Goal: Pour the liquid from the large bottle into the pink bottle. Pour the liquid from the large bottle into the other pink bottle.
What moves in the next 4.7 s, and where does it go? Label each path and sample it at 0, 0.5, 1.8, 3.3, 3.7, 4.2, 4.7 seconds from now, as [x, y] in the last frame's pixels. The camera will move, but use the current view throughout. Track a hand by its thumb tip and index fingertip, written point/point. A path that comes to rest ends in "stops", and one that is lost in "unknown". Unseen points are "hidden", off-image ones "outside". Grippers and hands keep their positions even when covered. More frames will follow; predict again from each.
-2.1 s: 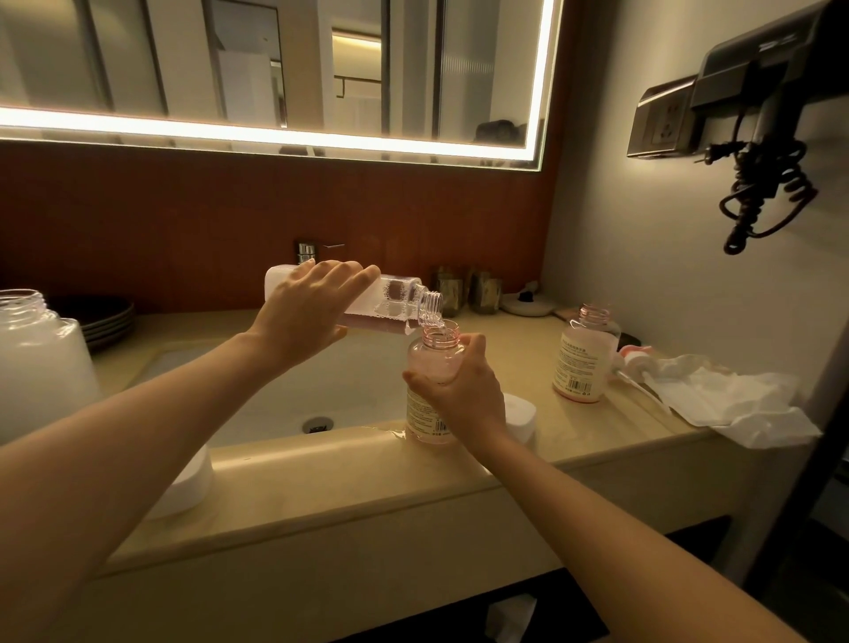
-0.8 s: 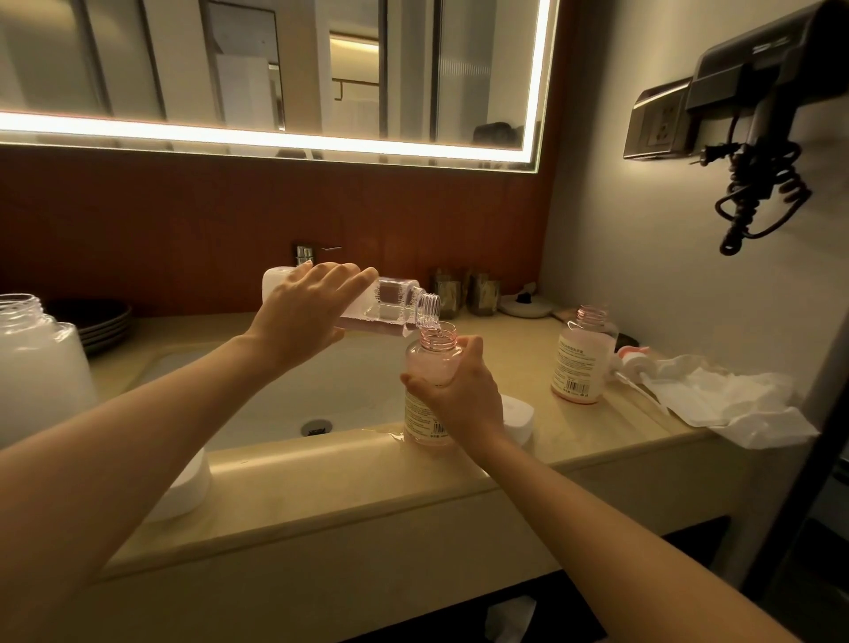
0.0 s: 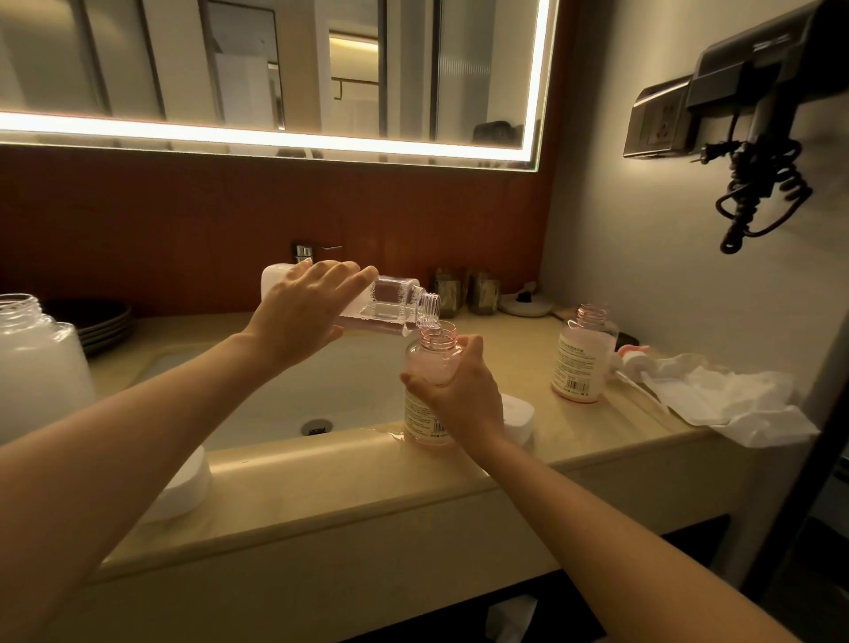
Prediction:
large clear bottle with pinkish tint: [354, 297] [355, 297] [356, 309] [471, 319] [459, 317] [362, 317] [330, 334]
pink labeled bottle: [434, 384] [433, 385] [436, 384] [509, 340] stops
pink labeled bottle: [584, 355] [584, 355] [584, 355] [584, 355] [581, 345] [483, 314] [408, 380]
left hand: [331, 340]/[364, 271] [332, 338]/[365, 272] [347, 343]/[364, 278] [489, 341]/[457, 291] [476, 337]/[445, 289] [380, 341]/[349, 285] [338, 365]/[323, 299]
right hand: [398, 376]/[450, 344] [398, 377]/[450, 344] [403, 367]/[450, 331] [553, 329]/[615, 299] [550, 330]/[602, 302] [452, 302]/[501, 268] [378, 382]/[420, 335]

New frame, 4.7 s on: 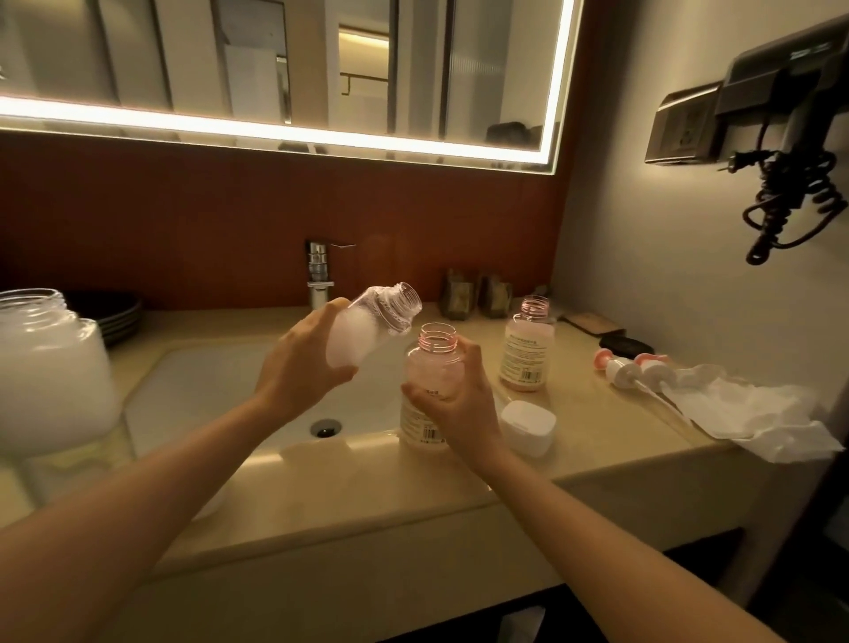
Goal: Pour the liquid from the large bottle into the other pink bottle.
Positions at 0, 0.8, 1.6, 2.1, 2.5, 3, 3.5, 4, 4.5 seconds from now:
large clear bottle with pinkish tint: [350, 335] [353, 315] [351, 302] [352, 300] [351, 299] stops
left hand: [358, 367]/[344, 300] [347, 349]/[359, 290] [339, 330]/[363, 275] [335, 325]/[366, 274] [333, 323]/[365, 272] stops

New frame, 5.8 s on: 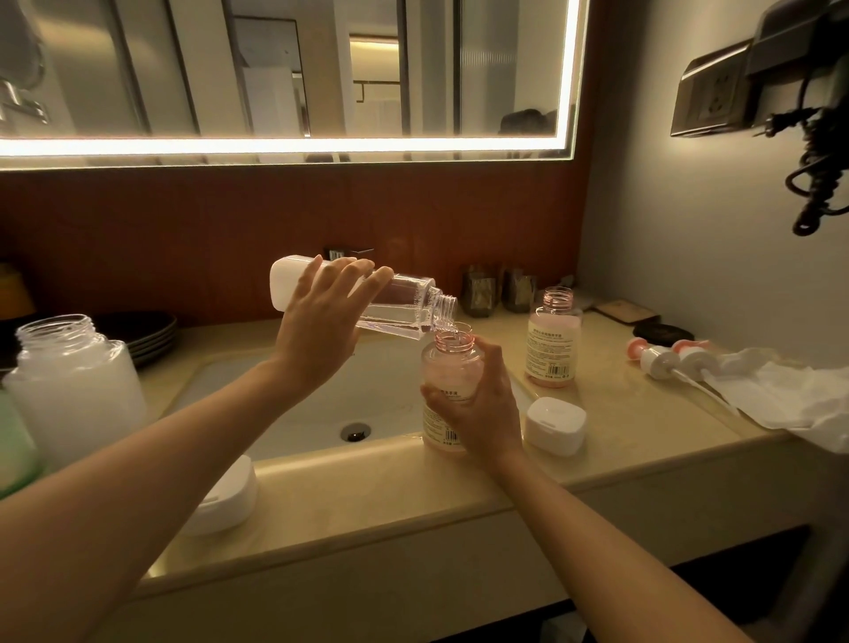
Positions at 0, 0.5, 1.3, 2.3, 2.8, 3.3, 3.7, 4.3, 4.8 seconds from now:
large clear bottle with pinkish tint: [363, 297] [364, 295] [364, 292] [364, 284] [366, 278] [370, 264] [377, 255] [362, 285] [451, 309]
pink labeled bottle: [452, 390] [452, 390] [453, 390] [452, 389] [454, 390] [452, 389] [453, 390] [453, 392] [580, 297]
left hand: [345, 323]/[380, 271] [345, 321]/[380, 271] [342, 316]/[380, 267] [342, 310]/[384, 264] [346, 303]/[387, 260] [356, 295]/[401, 252] [362, 293]/[412, 248] [346, 312]/[383, 263] [473, 330]/[441, 277]
right hand: [417, 387]/[466, 339] [420, 387]/[468, 339] [420, 387]/[468, 337] [422, 387]/[469, 340] [420, 387]/[468, 339] [420, 386]/[469, 340] [422, 387]/[467, 338] [420, 380]/[466, 333] [551, 282]/[594, 248]

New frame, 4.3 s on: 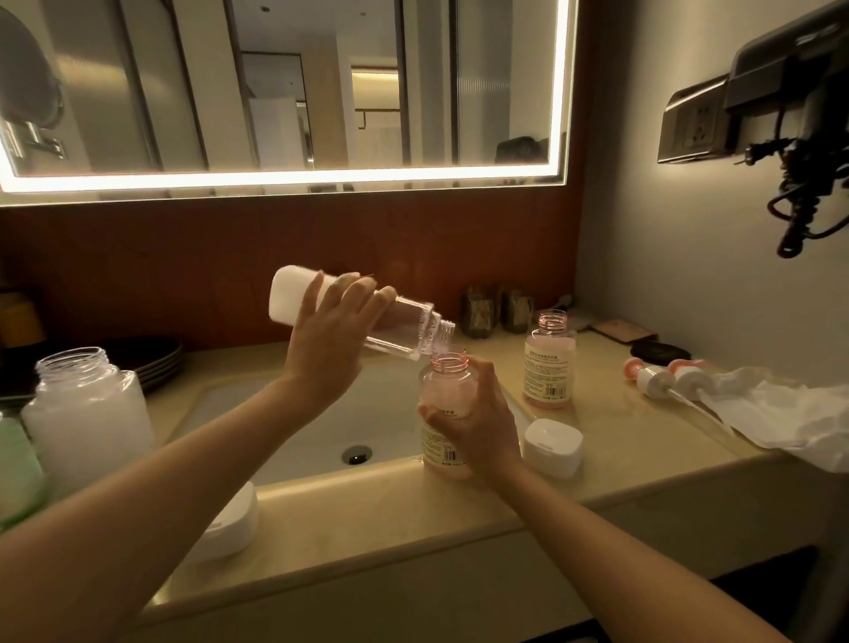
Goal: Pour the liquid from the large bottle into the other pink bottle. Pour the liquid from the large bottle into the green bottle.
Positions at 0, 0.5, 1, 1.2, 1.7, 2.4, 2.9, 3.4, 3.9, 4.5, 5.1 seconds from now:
large clear bottle with pinkish tint: [361, 313] [447, 334] [572, 328] [592, 343] [610, 357] [610, 357] hidden hidden hidden hidden hidden
pink labeled bottle: [450, 415] [570, 321] [657, 382] [659, 384] [663, 382] [663, 382] hidden hidden hidden hidden hidden
large clear bottle with whitish tint: [97, 445] [97, 445] [97, 445] [97, 445] [97, 445] [97, 445] [97, 445] [80, 459] [123, 400] [138, 390] [143, 382]
green labeled bottle: [17, 467] [17, 467] [17, 467] [17, 467] [17, 467] [17, 467] [17, 467] [17, 467] outside outside outside
left hand: [346, 338]/[382, 291] [469, 354]/[437, 302] [600, 337]/[552, 301] [621, 354]/[571, 318] [646, 379]/[580, 326] [388, 344]/[362, 315] [80, 469]/[74, 449] outside [60, 429]/outside [84, 457]/outside [85, 456]/outside
right hand: [418, 404]/[462, 357] [543, 307]/[584, 273] [624, 367]/[669, 331] [628, 370]/[672, 332] [697, 341]/[719, 328] [464, 290]/[474, 277] [85, 411]/[153, 344] [10, 455]/[78, 371] [51, 400]/[120, 323] [91, 426]/[96, 331] [93, 422]/[66, 331]

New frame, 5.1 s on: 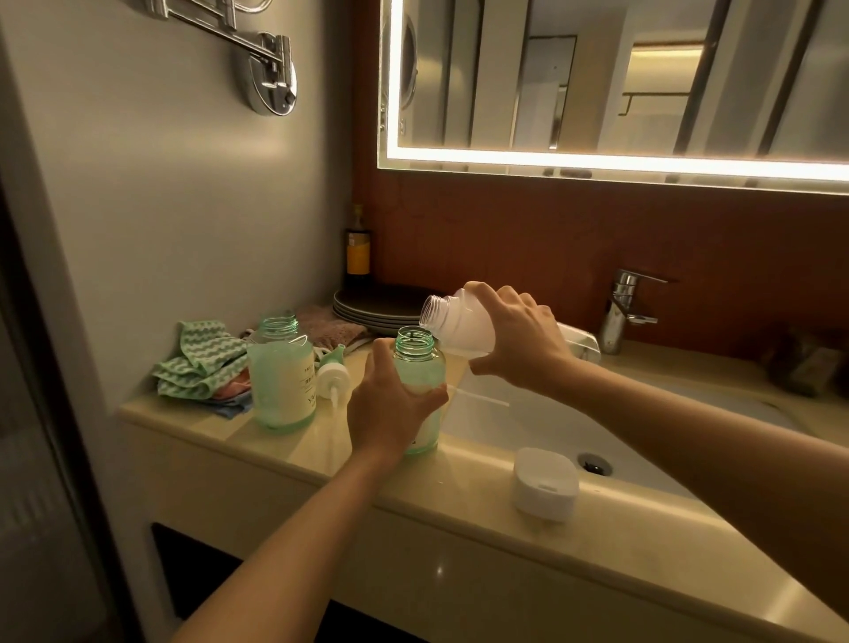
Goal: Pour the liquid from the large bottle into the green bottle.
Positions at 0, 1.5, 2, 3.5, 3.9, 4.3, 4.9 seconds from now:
large clear bottle with whitish tint: [507, 338] [514, 325] stops

